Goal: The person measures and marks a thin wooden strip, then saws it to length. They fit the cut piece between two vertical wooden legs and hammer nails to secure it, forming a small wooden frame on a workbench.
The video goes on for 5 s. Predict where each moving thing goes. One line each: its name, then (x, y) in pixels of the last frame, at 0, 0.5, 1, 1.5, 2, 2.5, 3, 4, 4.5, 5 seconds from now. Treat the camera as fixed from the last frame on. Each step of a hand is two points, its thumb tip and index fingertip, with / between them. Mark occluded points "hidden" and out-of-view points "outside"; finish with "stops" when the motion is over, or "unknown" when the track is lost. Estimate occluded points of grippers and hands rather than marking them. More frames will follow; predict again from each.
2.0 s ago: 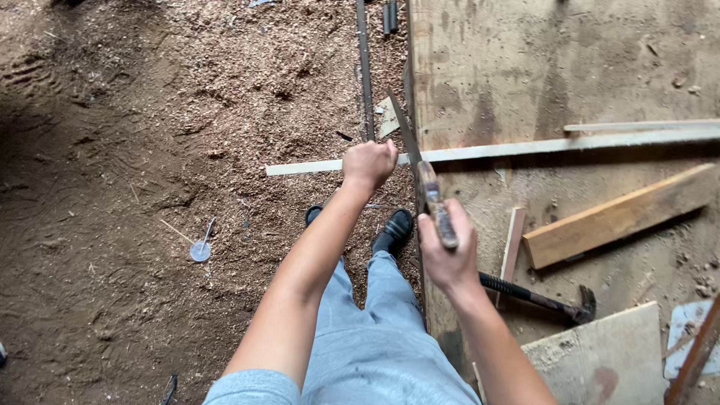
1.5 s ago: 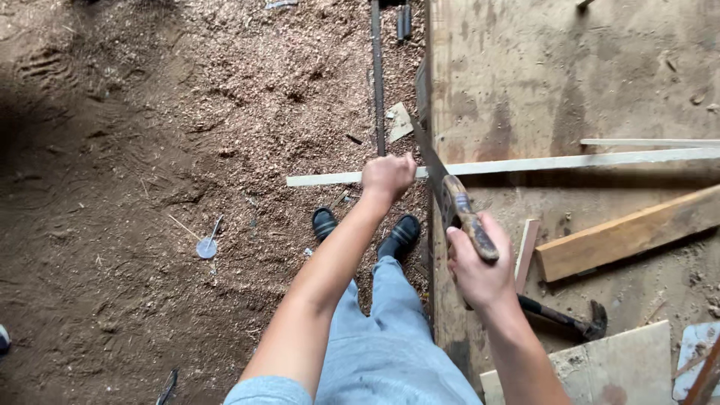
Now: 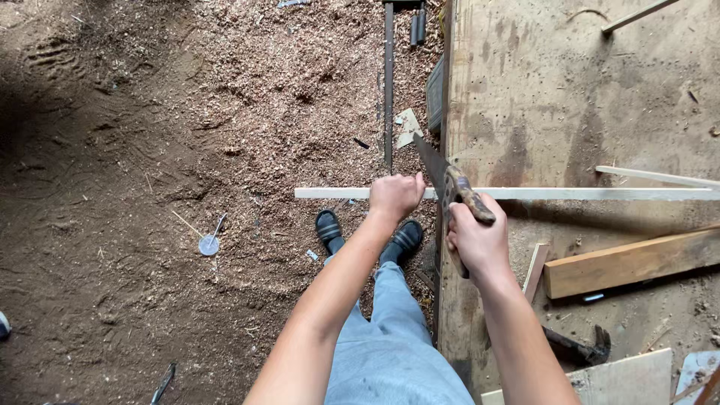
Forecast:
hand saw with wooden handle: (443, 180) (446, 185) (426, 177) (413, 180) (414, 178) (412, 181) (412, 176) (425, 209) (416, 209) (413, 205)
long thin wooden strip: (509, 194) (515, 195) (492, 185) (486, 176) (475, 177) (474, 179) (477, 176) (480, 175) (474, 172) (470, 172)
left hand: (421, 173)/(406, 193) (426, 199)/(409, 192) (404, 181)/(393, 178) (391, 165)/(389, 149) (405, 174)/(388, 165) (392, 153)/(384, 158) (390, 151)/(382, 155) (391, 153)/(383, 164) stops
right hand: (453, 203)/(459, 208) (455, 230)/(463, 237) (421, 249)/(424, 256) (408, 243)/(410, 247) (408, 241)/(411, 246) (408, 243)/(411, 248) (411, 239)/(413, 244) (417, 273)/(421, 281) (409, 278)/(414, 282) (410, 278)/(414, 282)

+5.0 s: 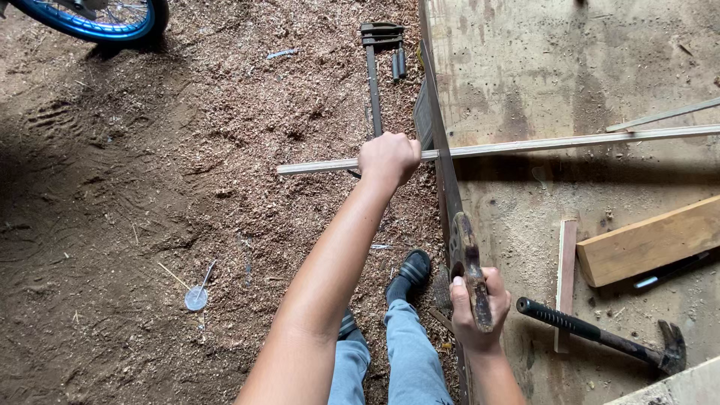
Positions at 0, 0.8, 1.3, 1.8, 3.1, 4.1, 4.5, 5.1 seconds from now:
hand saw with wooden handle: (448, 182) (448, 182) (448, 181) (448, 180) (436, 174) (431, 186) (426, 156) (431, 161)
long thin wooden strip: (502, 147) (497, 145) (495, 145) (495, 146) (482, 139) (484, 165) (482, 162) (480, 148)
left hand: (408, 139)/(397, 159) (407, 137)/(398, 155) (407, 135)/(398, 155) (408, 138)/(399, 153) (398, 121)/(383, 139) (404, 144)/(390, 165) (401, 143)/(389, 166) (402, 140)/(383, 167)
right hand: (459, 277)/(465, 281) (457, 275)/(465, 281) (457, 276)/(463, 283) (458, 279)/(464, 285) (445, 265)/(452, 271) (438, 278)/(445, 284) (440, 230)/(444, 237) (442, 248)/(445, 256)

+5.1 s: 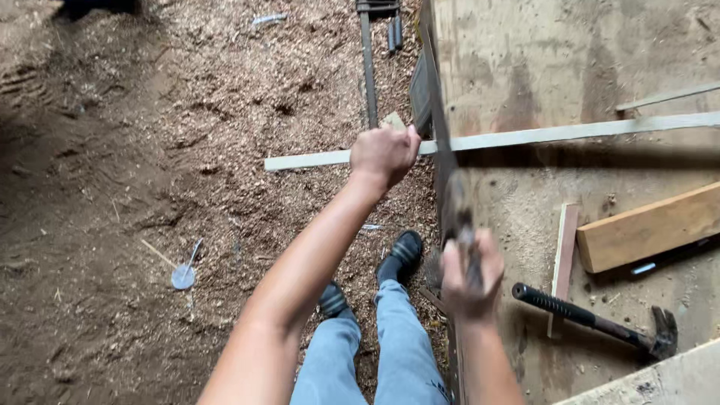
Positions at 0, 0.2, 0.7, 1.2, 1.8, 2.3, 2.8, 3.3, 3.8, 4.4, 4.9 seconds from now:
hand saw with wooden handle: (444, 155) (437, 137) (435, 135) (441, 205) (445, 208) (446, 159) (437, 156) (439, 168) (444, 175) (442, 170) (448, 151)
long thin wooden strip: (495, 139) (496, 142) (497, 135) (503, 148) (511, 159) (520, 155) (520, 138) (504, 136) (508, 146) (515, 164) (524, 139)
left hand: (412, 130)/(391, 159) (407, 127)/(394, 141) (404, 127)/(394, 145) (406, 126)/(391, 141) (408, 138)/(392, 154) (416, 136)/(403, 162) (412, 127)/(401, 152) (414, 126)/(399, 149) (406, 132)/(391, 155) (408, 138)/(393, 160) (410, 136)/(396, 161)
right hand: (454, 247)/(458, 256) (446, 218)/(447, 231) (442, 232)/(445, 235) (446, 235)/(449, 232) (445, 234)/(450, 234) (446, 238)/(450, 245) (441, 235)/(444, 241) (441, 263)/(447, 268) (447, 267)/(452, 273) (446, 256)/(451, 263) (462, 245)/(467, 245)

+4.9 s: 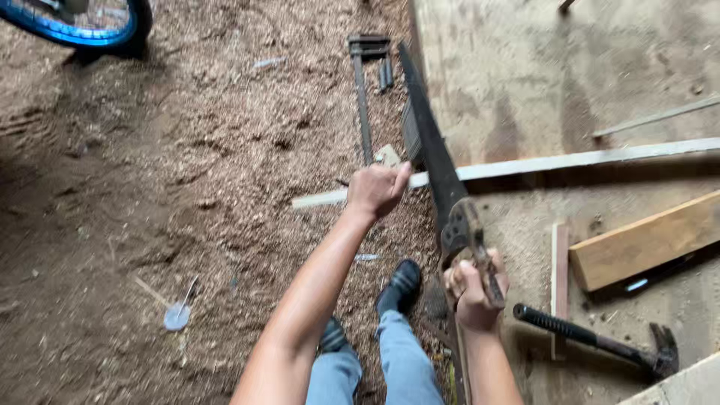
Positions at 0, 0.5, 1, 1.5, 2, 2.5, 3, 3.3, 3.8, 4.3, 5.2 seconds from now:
hand saw with wooden handle: (443, 180) (445, 177) (487, 133) (527, 74) (519, 109) (519, 109) (519, 109) (519, 109) (519, 109) (519, 109) (539, 46)
long thin wooden strip: (512, 168) (563, 157) (589, 149) (587, 153) (631, 148) outside outside (681, 295) stops
short thin wooden piece: hidden hidden hidden hidden hidden (580, 203) (636, 306) (658, 278) (576, 156) (531, 82) (524, 37)
left hand: (408, 167)/(395, 190) (415, 175)/(413, 204) (441, 188)/(421, 213) (446, 187)/(427, 206) (465, 184)/(439, 196) (589, 186)/(564, 218) (714, 247)/(673, 281) outside/(688, 247) (590, 114)/(572, 141) (523, 101)/(532, 87) (527, 40)/(523, 41)
right hand: (463, 269)/(468, 269) (463, 273)/(471, 277) (478, 208)/(483, 209) (452, 120)/(491, 100) (484, 154)/(489, 180) outside outside (694, 320)/(677, 310) (591, 209)/(594, 202) (532, 125)/(537, 116) (447, 97)/(503, 114)

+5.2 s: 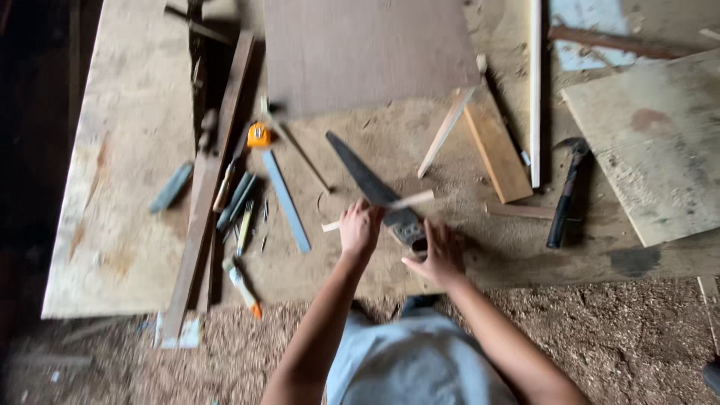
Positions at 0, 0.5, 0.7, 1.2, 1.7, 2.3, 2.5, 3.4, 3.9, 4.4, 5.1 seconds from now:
hand saw with wooden handle: (377, 191) (381, 153) (376, 129) (371, 114) stops
short thin wooden piece: (378, 210) (373, 191) (368, 181) (380, 182) (380, 181) (384, 181) (387, 182) stops
left hand: (383, 211)/(379, 209) (379, 197)/(376, 194) (374, 188)/(370, 185) (385, 185)/(384, 184) (383, 183)/(386, 180) (337, 192)/(327, 188) (341, 193)/(330, 185) (339, 194)/(332, 188) (337, 194)/(334, 191) (341, 194)/(335, 184) (342, 196)/(334, 191)
right hand: (404, 258)/(426, 220) (378, 195)/(408, 180) (377, 138)/(401, 126) (424, 194)/(430, 187) (427, 186)/(435, 175) (429, 183)/(438, 174) (434, 183)/(440, 174) (435, 182)/(436, 168) (438, 185)/(439, 174) stops

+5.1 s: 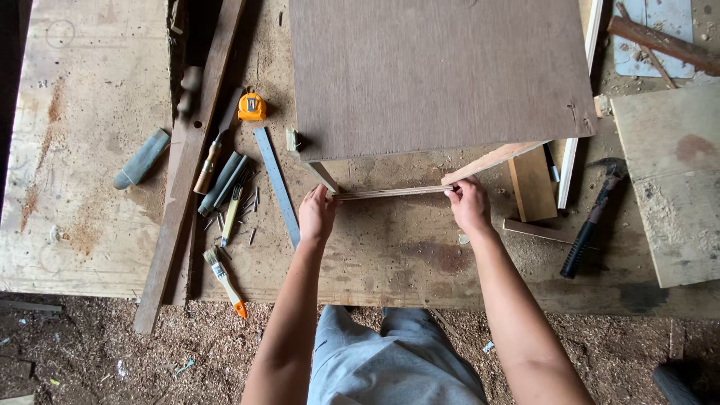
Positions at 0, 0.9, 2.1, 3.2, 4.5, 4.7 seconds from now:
short thin wooden piece: (393, 192) (391, 190) (391, 203) (420, 188) (415, 198) (413, 198)
left hand: (336, 199)/(328, 194) (337, 199)/(325, 183) (430, 192)/(426, 154) (356, 211)/(352, 206) (355, 196)/(343, 194) (358, 200)/(346, 195)
right hand: (448, 193)/(447, 179) (448, 191)/(450, 181) (448, 171)/(434, 158) (430, 188)/(430, 176) (428, 194)/(423, 185) (425, 194)/(420, 184)

